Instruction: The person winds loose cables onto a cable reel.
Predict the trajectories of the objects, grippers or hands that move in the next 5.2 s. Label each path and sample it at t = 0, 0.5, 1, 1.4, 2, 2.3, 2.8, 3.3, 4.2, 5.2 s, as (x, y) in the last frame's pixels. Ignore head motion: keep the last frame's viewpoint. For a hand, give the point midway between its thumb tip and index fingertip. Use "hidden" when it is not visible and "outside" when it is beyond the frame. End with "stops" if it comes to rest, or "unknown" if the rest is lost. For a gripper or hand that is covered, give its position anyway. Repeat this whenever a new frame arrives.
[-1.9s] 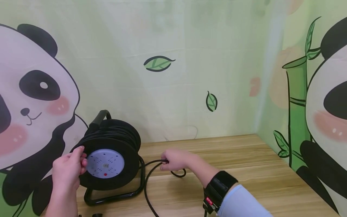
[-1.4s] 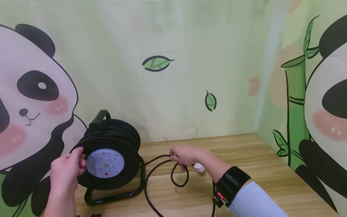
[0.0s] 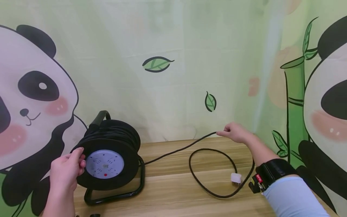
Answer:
black power cable with white plug: (218, 133) (229, 131) (228, 131) (223, 133) (219, 135) (216, 135) (210, 137) (200, 141) (180, 148) (162, 158)
left hand: (90, 149) (91, 148) (88, 146) (96, 147) (107, 145) (111, 143) (120, 146) (130, 150) (140, 163) (134, 175)
right hand: (217, 133) (227, 130) (226, 131) (220, 133) (215, 135) (213, 136) (208, 137) (198, 141) (179, 149) (162, 157)

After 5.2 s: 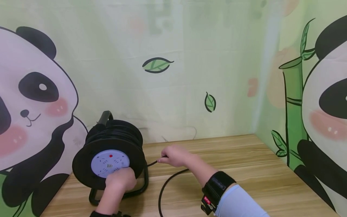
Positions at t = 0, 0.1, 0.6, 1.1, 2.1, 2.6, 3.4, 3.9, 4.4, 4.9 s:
black power cable with white plug: (163, 159) (163, 158) (174, 153) (189, 145) (225, 131) (229, 129) (223, 134) (218, 135) (211, 136) (202, 138)
left hand: (135, 175) (134, 175) (134, 175) (134, 175) (134, 176) (134, 175) (128, 180) (122, 183) (113, 184) (103, 183)
right hand: (162, 157) (162, 158) (172, 154) (186, 146) (217, 132) (222, 131) (217, 134) (213, 136) (206, 137) (198, 139)

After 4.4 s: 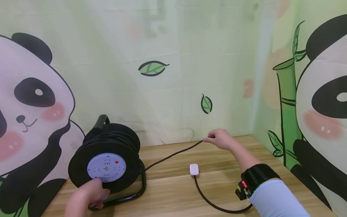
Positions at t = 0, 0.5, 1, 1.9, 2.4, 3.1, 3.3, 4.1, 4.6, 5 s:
black power cable with white plug: (208, 138) (198, 139) (192, 141) (181, 145) (168, 148) (153, 155) (153, 155) (178, 147) (205, 135) (218, 132)
left hand: (110, 188) (100, 187) (93, 186) (84, 178) (83, 168) (92, 152) stops
right hand: (203, 139) (195, 141) (189, 143) (178, 146) (167, 149) (153, 156) (153, 156) (175, 148) (197, 137) (210, 134)

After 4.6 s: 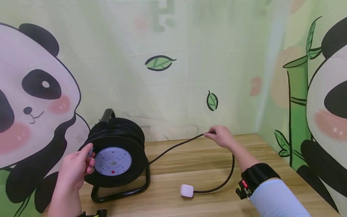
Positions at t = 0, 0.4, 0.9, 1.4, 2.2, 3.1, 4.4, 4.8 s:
black power cable with white plug: (210, 133) (224, 130) (221, 132) (213, 134) (195, 138) (177, 145) (167, 152) (182, 142)
left hand: (98, 145) (98, 145) (98, 143) (108, 142) (129, 146) (142, 155) (142, 168) (141, 168)
right hand: (203, 135) (215, 132) (213, 133) (206, 135) (190, 138) (173, 146) (162, 152) (177, 142)

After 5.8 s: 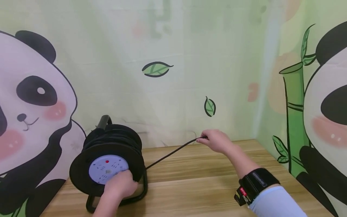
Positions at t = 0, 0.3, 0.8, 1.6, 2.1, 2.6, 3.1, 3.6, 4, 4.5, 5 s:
black power cable with white plug: (190, 142) (188, 144) (183, 147) (173, 156) (167, 159) (160, 162) (157, 167) (151, 172) (144, 177) (132, 190) (132, 190)
left hand: (136, 177) (133, 183) (126, 188) (106, 192) (95, 189) (89, 186) (83, 177) (87, 162) (96, 154) (100, 151) (105, 151)
right hand: (196, 140) (193, 142) (187, 146) (175, 155) (171, 157) (164, 161) (158, 163) (148, 169) (143, 176) (145, 172) (157, 155)

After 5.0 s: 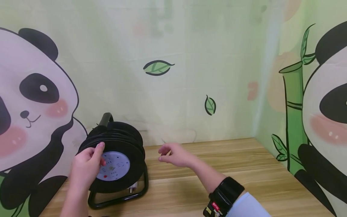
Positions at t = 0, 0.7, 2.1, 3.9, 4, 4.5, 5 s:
black power cable with white plug: (133, 186) hidden hidden (93, 130) (95, 129) (99, 128) (99, 128)
left hand: (107, 148) (119, 145) (140, 164) (111, 186) (110, 186) (108, 186) unknown
right hand: (158, 153) (194, 153) (213, 159) stops

